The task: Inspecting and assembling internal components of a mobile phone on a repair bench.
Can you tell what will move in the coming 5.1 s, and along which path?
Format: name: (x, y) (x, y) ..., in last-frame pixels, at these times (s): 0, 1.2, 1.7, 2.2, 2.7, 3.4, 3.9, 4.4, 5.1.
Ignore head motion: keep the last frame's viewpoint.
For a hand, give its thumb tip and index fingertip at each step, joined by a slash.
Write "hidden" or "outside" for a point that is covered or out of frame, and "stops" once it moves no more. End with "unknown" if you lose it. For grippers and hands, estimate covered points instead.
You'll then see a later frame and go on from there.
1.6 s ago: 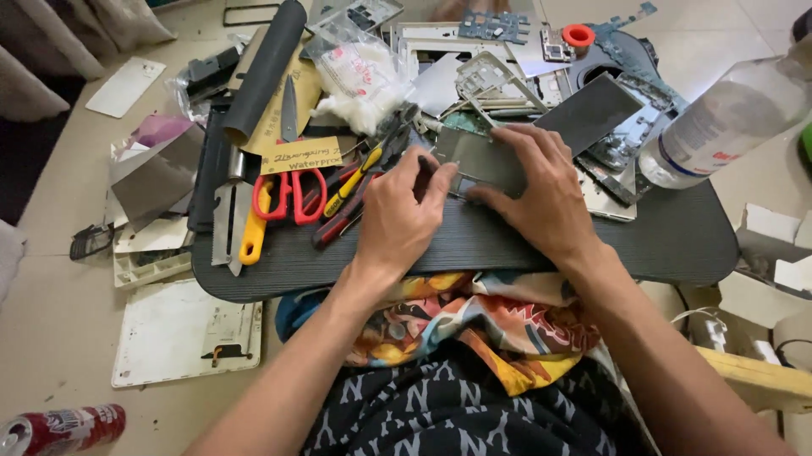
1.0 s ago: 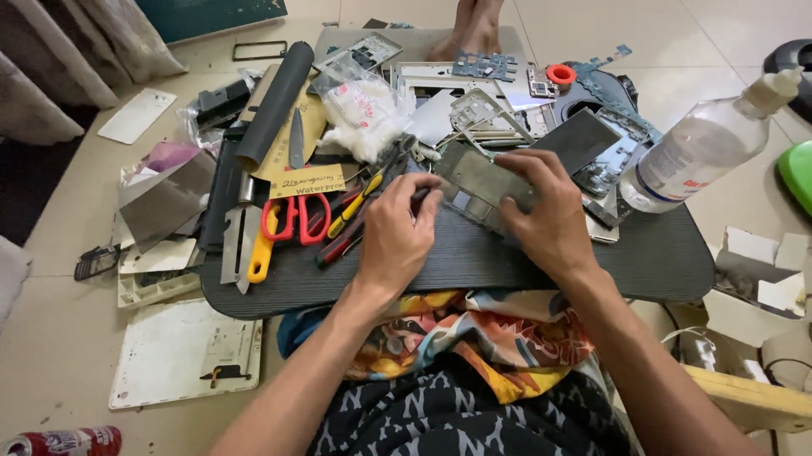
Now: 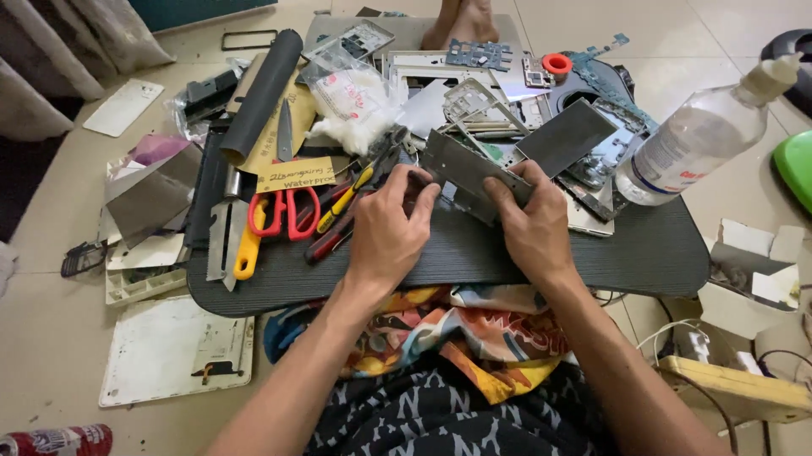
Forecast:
grey metal phone mid-frame: (476, 177) (472, 189) (478, 190) (473, 197) stops
small black screwdriver: (415, 185) (416, 172) (414, 167) (406, 166) (412, 173) stops
left hand: (437, 188)/(432, 186) (435, 183)/(428, 188) (432, 178)/(429, 181) (425, 177)/(420, 189) (433, 188)/(423, 197) (434, 182)/(428, 195) (428, 178)/(424, 191) stops
right hand: (488, 184)/(498, 185) (481, 186)/(498, 186) (492, 181)/(513, 167) (475, 189)/(499, 166) (475, 192)/(499, 173) stops

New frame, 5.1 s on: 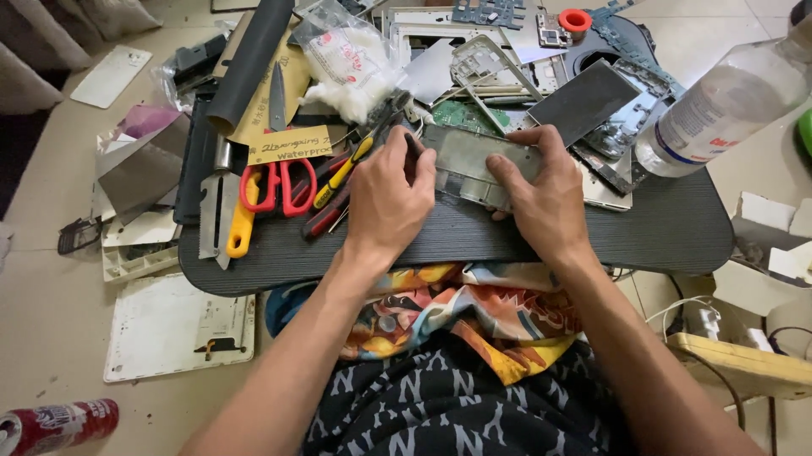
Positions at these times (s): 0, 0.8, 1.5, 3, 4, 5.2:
small black screwdriver: (414, 144) (415, 144) (414, 144) (407, 211) (414, 213) (421, 212)
left hand: (432, 154)/(425, 163) (441, 158)/(430, 164) (429, 153)/(421, 165) (430, 214)/(424, 216) (439, 210)/(427, 216) (442, 215)/(434, 220)

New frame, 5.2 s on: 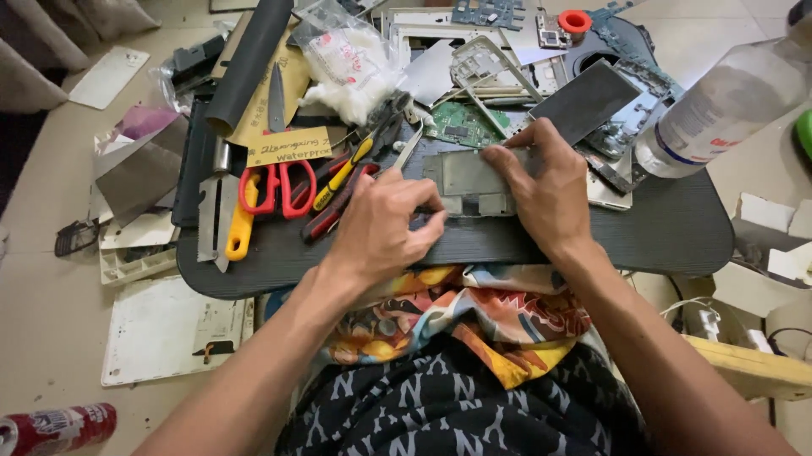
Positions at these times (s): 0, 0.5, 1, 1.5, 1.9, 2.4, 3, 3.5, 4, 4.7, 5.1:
small black screwdriver: (422, 212) (419, 208) (412, 206) (413, 206) (422, 210) (418, 205) (419, 208) (416, 205) (416, 205) (414, 197) (419, 197)
left hand: (444, 215)/(435, 220) (435, 210)/(430, 214) (429, 209)/(423, 213) (433, 209)/(424, 211) (442, 208)/(434, 212) (440, 206)/(434, 210) (435, 211)/(428, 212) (433, 211)/(427, 213) (435, 209)/(427, 209) (426, 198)/(419, 202) (433, 198)/(426, 201)

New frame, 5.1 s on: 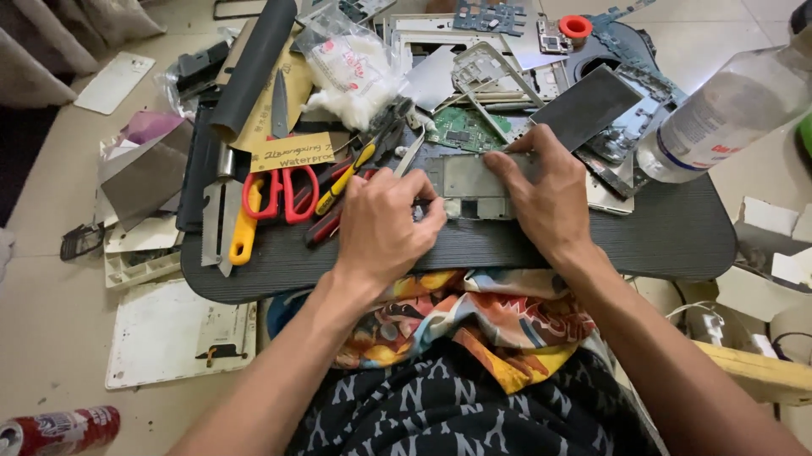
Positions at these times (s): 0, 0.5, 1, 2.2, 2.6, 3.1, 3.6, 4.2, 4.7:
small black screwdriver: (420, 203) (419, 203) (411, 202) (426, 204) (422, 202) (422, 202) (426, 201) (402, 211) (409, 220)
left hand: (434, 204)/(427, 207) (437, 204)/(426, 207) (427, 205)/(418, 207) (442, 206)/(432, 205) (437, 204)/(429, 206) (438, 205)/(429, 206) (444, 206)/(434, 205) (413, 213)/(408, 216) (418, 219)/(413, 221)

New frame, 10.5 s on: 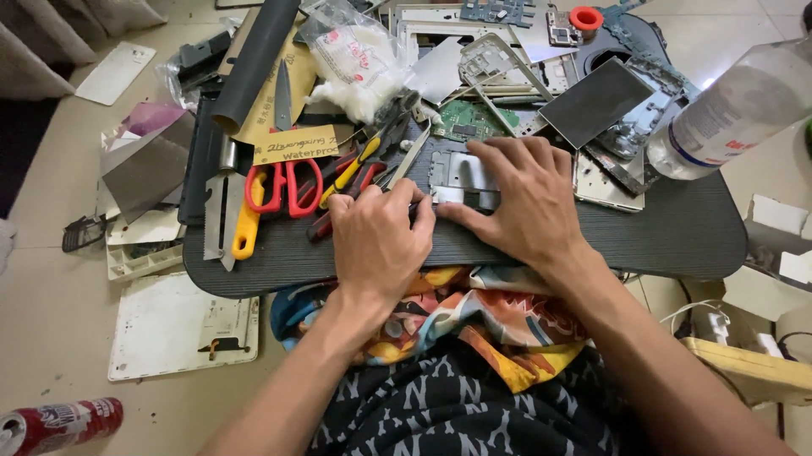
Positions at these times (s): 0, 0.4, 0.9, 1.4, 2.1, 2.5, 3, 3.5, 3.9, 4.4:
left hand: (424, 203)/(416, 205) (427, 202)/(421, 206) (429, 197)/(425, 200) (433, 197)/(428, 190) (431, 202)/(428, 200) (428, 196)/(429, 194) (429, 197)/(426, 195) (432, 194)/(425, 200) (433, 197)/(427, 206) (436, 199)/(430, 208)
right hand: (438, 207)/(472, 149) (446, 207)/(479, 159) stops

